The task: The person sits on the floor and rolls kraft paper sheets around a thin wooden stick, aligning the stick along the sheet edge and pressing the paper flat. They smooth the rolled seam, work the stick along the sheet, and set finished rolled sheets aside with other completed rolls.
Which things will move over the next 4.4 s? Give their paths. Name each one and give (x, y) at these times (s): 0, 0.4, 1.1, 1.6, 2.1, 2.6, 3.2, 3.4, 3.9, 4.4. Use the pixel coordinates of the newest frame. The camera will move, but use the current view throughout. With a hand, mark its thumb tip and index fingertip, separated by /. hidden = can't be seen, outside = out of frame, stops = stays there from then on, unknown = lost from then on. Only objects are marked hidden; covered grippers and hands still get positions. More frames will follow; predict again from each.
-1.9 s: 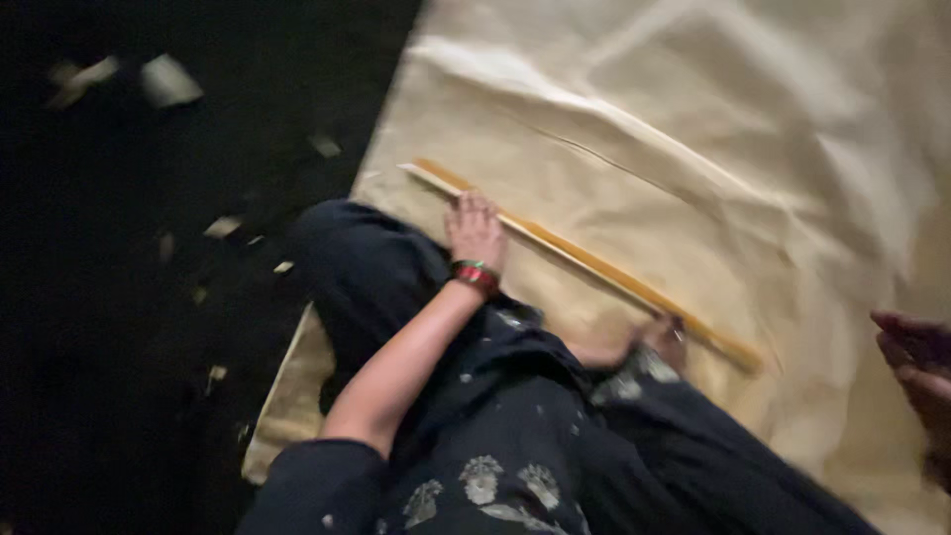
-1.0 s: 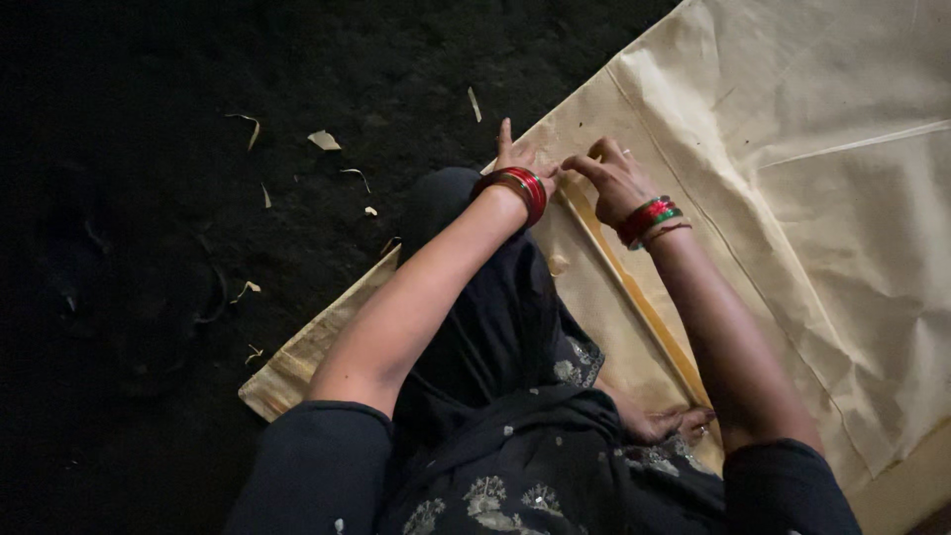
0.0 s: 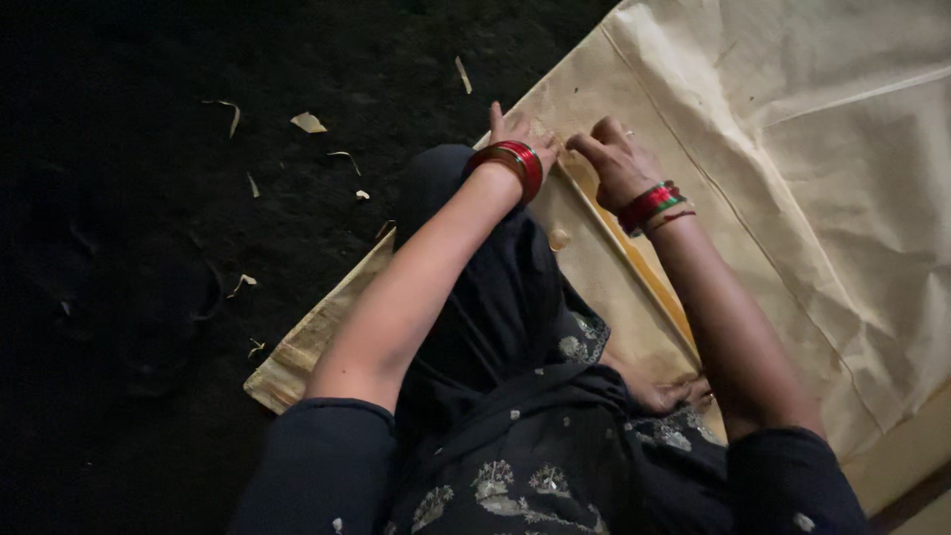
thin stick wrapped in kraft paper: (636, 276) (641, 275) (630, 267) (627, 258) (627, 251) (615, 268) (542, 216) (551, 225) (601, 264) (604, 262)
left hand: (539, 162)/(555, 142) (546, 172)/(554, 157) (564, 191)/(569, 176) (569, 185)/(572, 173) (576, 173)/(568, 153) (512, 178)/(524, 167) (435, 120)/(488, 110) (462, 141)/(498, 124) (530, 227)/(558, 194) (547, 240)/(570, 212)
right hand: (604, 168)/(569, 146) (635, 216)/(595, 197) (622, 224)/(592, 199) (626, 226)/(600, 210) (641, 251)/(614, 228) (810, 486)/(807, 464) (622, 515)/(657, 525) (625, 514)/(646, 518) (715, 401)/(729, 375) (624, 250)/(605, 238)

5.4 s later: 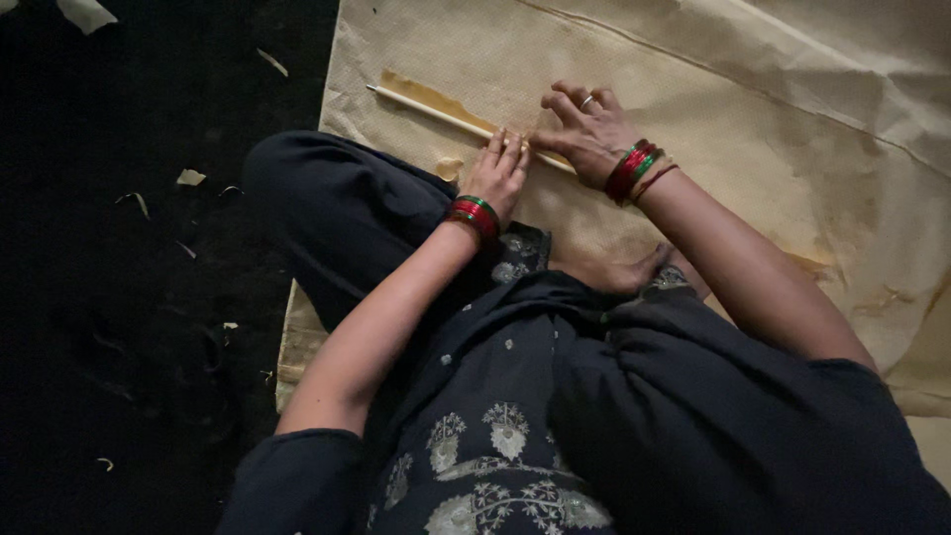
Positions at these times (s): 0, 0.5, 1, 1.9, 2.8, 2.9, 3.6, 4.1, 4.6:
left hand: (515, 178)/(528, 145) (523, 185)/(547, 154) (529, 190)/(556, 161) (494, 190)/(522, 161) (475, 188)/(512, 152) (480, 186)/(516, 152) (502, 190)/(529, 161) stops
right hand: (565, 149)/(538, 144) (612, 160)/(581, 162) (663, 188)/(627, 178) (841, 361)/(880, 348) (748, 414)/(784, 412) (782, 426)/(818, 439) (725, 234)/(706, 223) (733, 230)/(700, 218) (693, 218)/(666, 205)

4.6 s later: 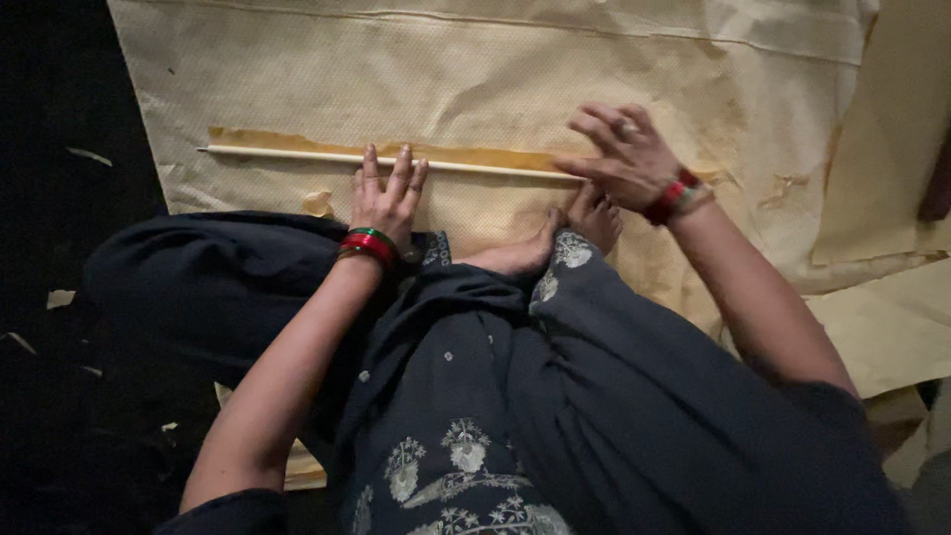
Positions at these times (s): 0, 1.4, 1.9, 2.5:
right hand: (589, 166)/(559, 162) (678, 172)/(642, 165) (676, 175)/(641, 165) (695, 178)/(657, 171)

